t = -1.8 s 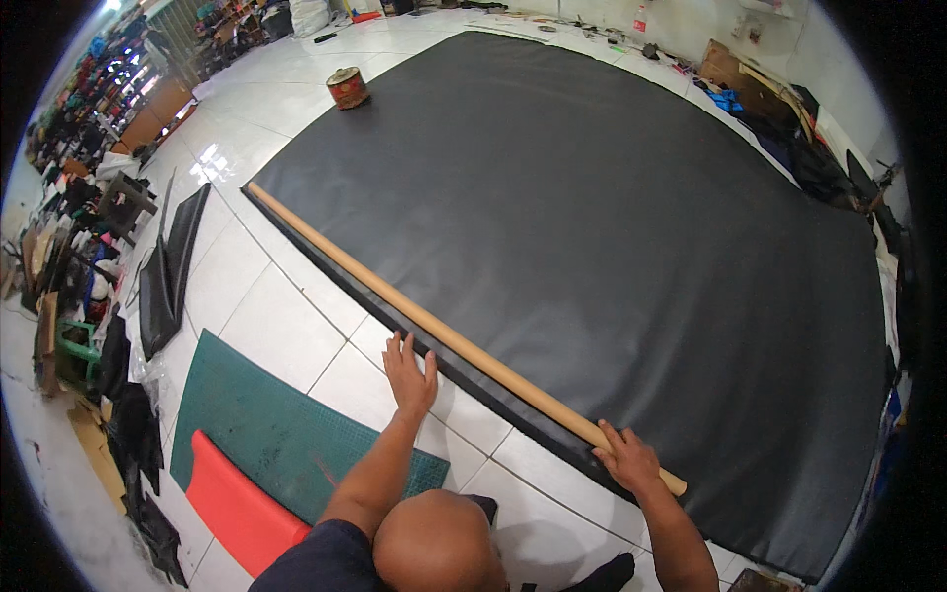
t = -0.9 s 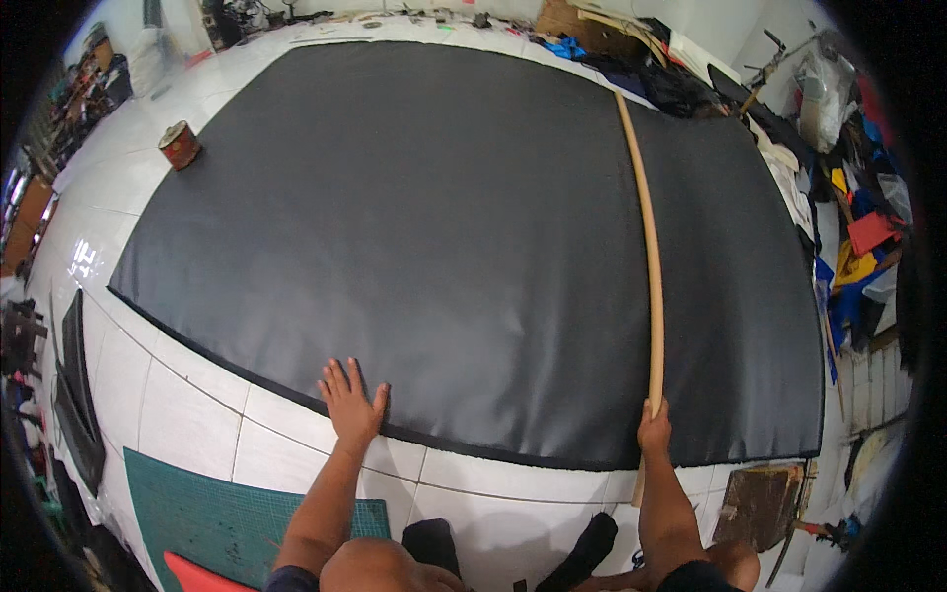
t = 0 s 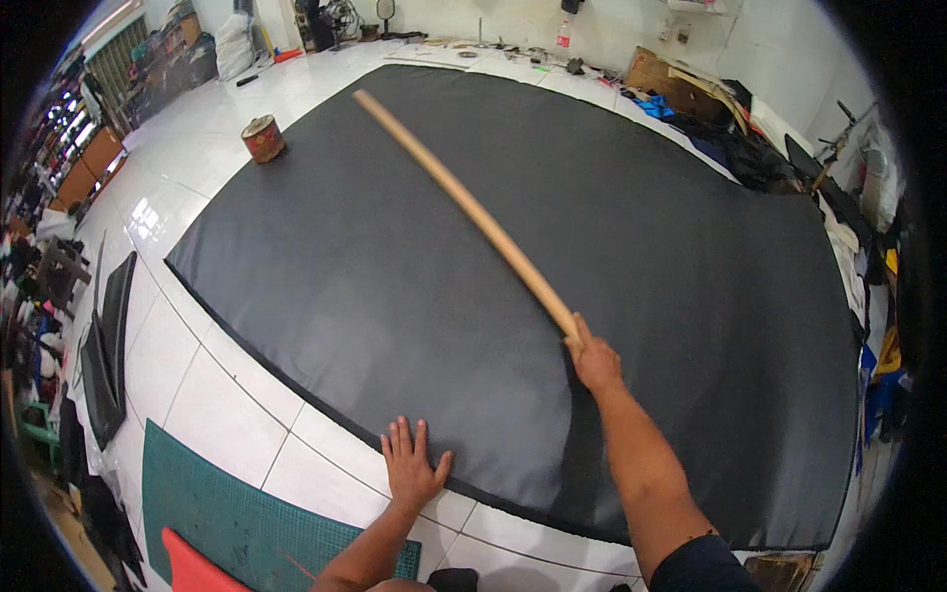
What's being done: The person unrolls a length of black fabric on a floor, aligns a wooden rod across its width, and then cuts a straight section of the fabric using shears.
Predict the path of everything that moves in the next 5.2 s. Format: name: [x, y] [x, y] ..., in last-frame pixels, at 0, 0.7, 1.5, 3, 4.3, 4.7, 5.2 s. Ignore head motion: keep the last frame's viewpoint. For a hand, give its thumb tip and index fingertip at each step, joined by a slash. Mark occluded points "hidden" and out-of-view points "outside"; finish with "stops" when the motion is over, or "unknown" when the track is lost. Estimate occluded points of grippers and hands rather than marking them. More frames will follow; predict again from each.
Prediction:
long brown cardboard tube rod: [491, 231] [605, 326] [601, 388] [311, 455] [280, 439] stops
black-handled shears: hidden hidden hidden hidden outside outside [627, 589]
left hand: [445, 455]/[416, 423] [434, 454]/[409, 419] [381, 458]/[355, 433] [364, 469]/[312, 452] [606, 541]/[623, 526] [614, 540]/[624, 532] [614, 541]/[625, 533]
right hand: [563, 341]/[576, 316] [674, 516]/[693, 490] [653, 466]/[659, 443] [617, 533]/[636, 499] outside outside outside

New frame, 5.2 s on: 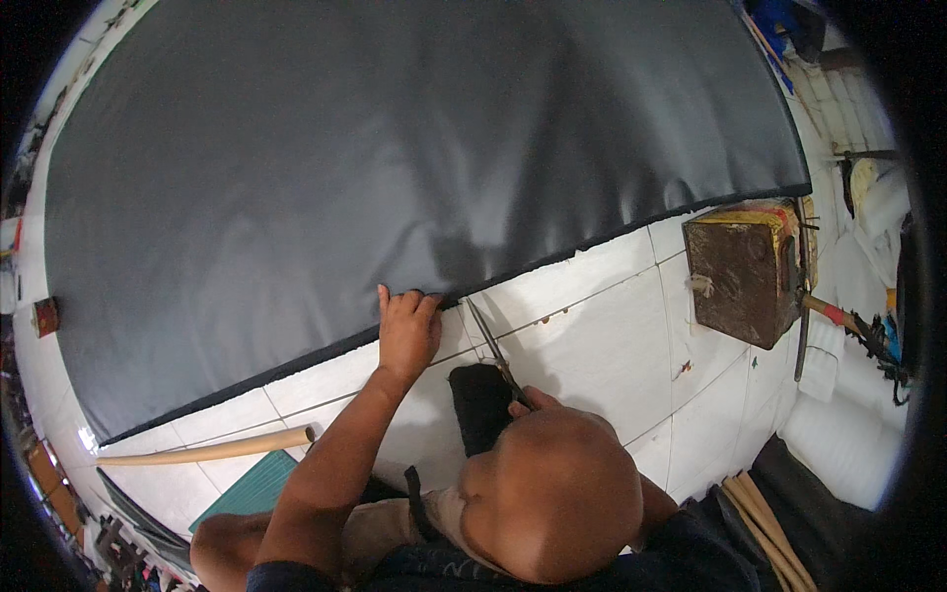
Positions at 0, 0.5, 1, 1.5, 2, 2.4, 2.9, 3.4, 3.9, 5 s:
black-handled shears: [502, 363] [478, 354] [478, 346] [469, 315] [460, 303] [457, 283] [438, 238] [425, 205] [405, 164] [368, 63]
left hand: [436, 316]/[438, 300] [447, 312]/[444, 298] [447, 309]/[445, 303] [447, 317]/[449, 303] [451, 345]/[442, 307] [449, 343]/[441, 306] [451, 351]/[440, 307] [451, 353]/[441, 307] [449, 359]/[442, 314] [452, 365]/[447, 323]
right hand: [511, 406]/[512, 405] [475, 387]/[487, 395] [469, 384]/[484, 392] [464, 355]/[480, 365] [456, 335]/[474, 345] [449, 316]/[462, 322] [429, 269]/[451, 288] [412, 231]/[436, 254] [393, 192]/[417, 214] [352, 78]/[377, 101]

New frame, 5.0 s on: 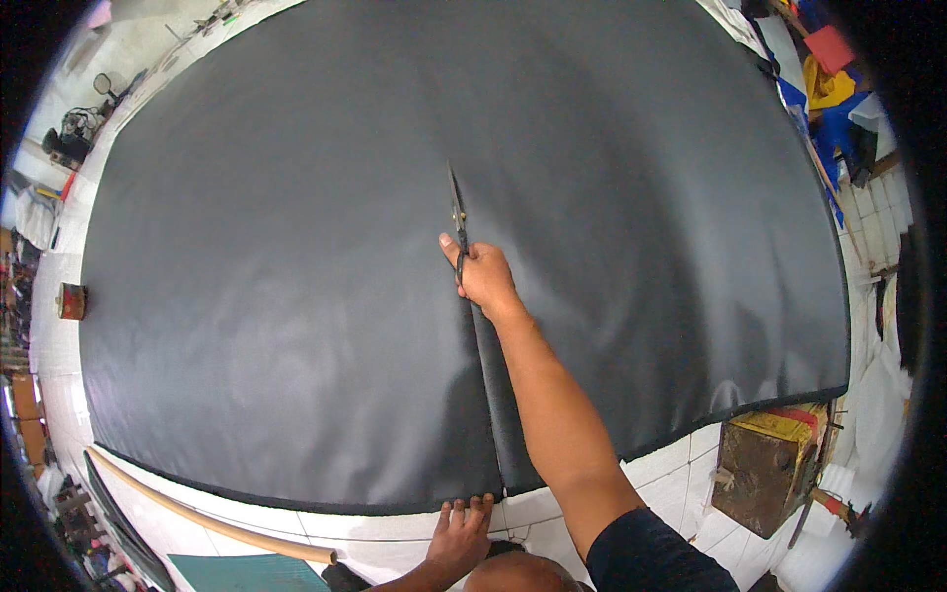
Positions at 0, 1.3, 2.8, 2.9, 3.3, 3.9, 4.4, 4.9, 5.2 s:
black-handled shears: [460, 222] [459, 216] [447, 141] [440, 127] [435, 85] [435, 98] [433, 86] [433, 87] [429, 62]
left hand: [482, 531]/[486, 497] [438, 244]/[404, 210] [446, 284]/[409, 250] [444, 287]/[407, 252] [447, 273]/[411, 247] [394, 66]/[372, 54] [395, 77]/[374, 64] stops
right hand: [441, 238]/[463, 271] [444, 204]/[455, 239] [422, 106]/[442, 132] [415, 96]/[434, 120] [412, 61]/[427, 86] [415, 66]/[428, 87] [412, 46]/[422, 69] [411, 37]/[419, 60] [406, 24]/[417, 41]

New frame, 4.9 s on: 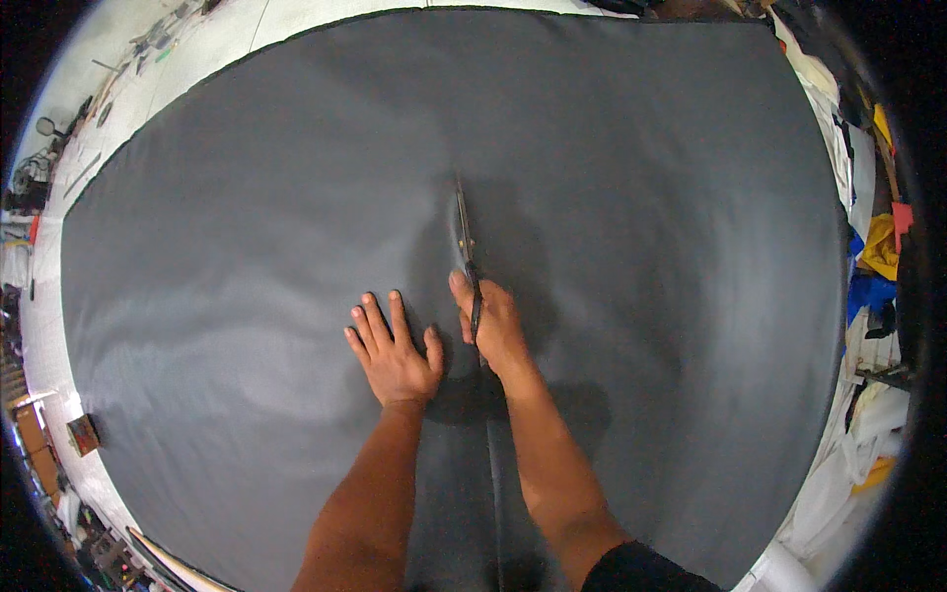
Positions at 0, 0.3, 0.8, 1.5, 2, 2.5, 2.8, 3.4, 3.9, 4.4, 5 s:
black-handled shears: [468, 252] [465, 188] [453, 88] [447, 20] [591, 479] [567, 487] [594, 515] outside stops
black leather-like fabric sheet: [629, 296] [629, 296] [629, 296] [629, 296] [629, 296] [629, 296] [629, 296] [629, 296] [629, 296] [702, 497] [771, 576]
left hand: [428, 329]/[392, 292] [426, 331]/[390, 294] [433, 340]/[395, 303] [436, 348]/[400, 310] [430, 336]/[394, 299] [397, 312]/[347, 277] [435, 500]/[417, 468] outside outside outside outside
right hand: [455, 274]/[464, 312] [442, 208]/[459, 246] [431, 106]/[450, 141] [424, 44]/[440, 73] [555, 495]/[592, 477] [538, 495]/[575, 482] [554, 493]/[590, 479] outside/[567, 590] [548, 583]/[554, 580] [540, 580]/[548, 568] outside

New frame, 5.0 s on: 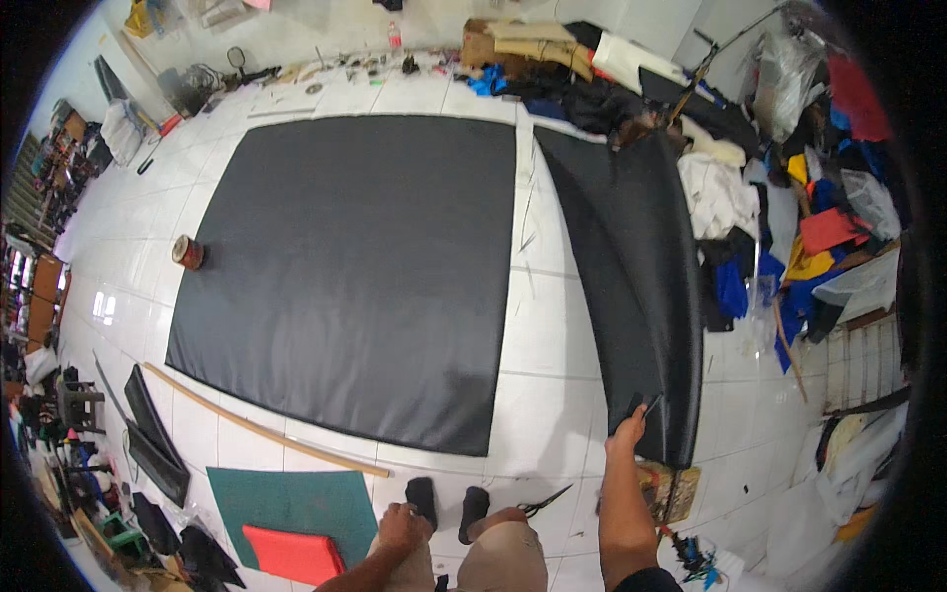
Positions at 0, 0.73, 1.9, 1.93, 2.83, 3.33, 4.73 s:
black leather-like fabric sheet: [639, 274] [650, 200] [455, 131] [448, 135] [205, 186] [163, 167] [229, 237]
left hand: [426, 518]/[417, 508] [620, 414]/[617, 378] [115, 393]/[119, 395] [111, 395]/[116, 398] [75, 231]/[76, 228] [106, 223]/[110, 225] [213, 179]/[217, 179]
right hand: [645, 405]/[634, 407] [640, 358]/[638, 344] [415, 280]/[429, 287] [403, 282]/[416, 289] [170, 264]/[176, 270] [127, 245]/[131, 249] [174, 319]/[181, 319]

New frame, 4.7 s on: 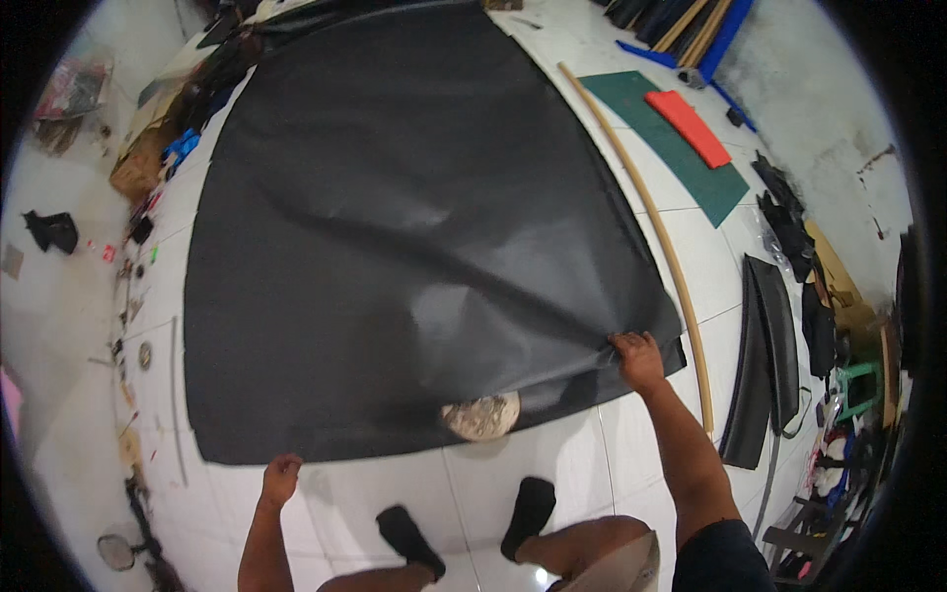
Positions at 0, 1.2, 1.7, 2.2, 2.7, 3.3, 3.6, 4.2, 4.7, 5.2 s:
black leather-like fabric sheet: [414, 237] [372, 292] [427, 304] [455, 282] [481, 275] [501, 285] [503, 283] [503, 292] stops
red tin can weight: [481, 414] [484, 410] [490, 494] stops
left hand: [298, 460]/[298, 459] [379, 414]/[386, 413] [347, 420]/[350, 425] [327, 417]/[330, 421] [315, 428]/[317, 426] [316, 439]/[316, 445] [313, 441]/[317, 448] [301, 449]/[304, 455] [294, 458]/[297, 456] [301, 460]/[294, 455]
right hand: [623, 358]/[611, 337] [489, 415]/[502, 399] [486, 509]/[494, 489] [573, 374]/[584, 382] [678, 339]/[677, 356] [670, 348]/[685, 360] [673, 346]/[687, 350] [689, 363]/[692, 370] stops

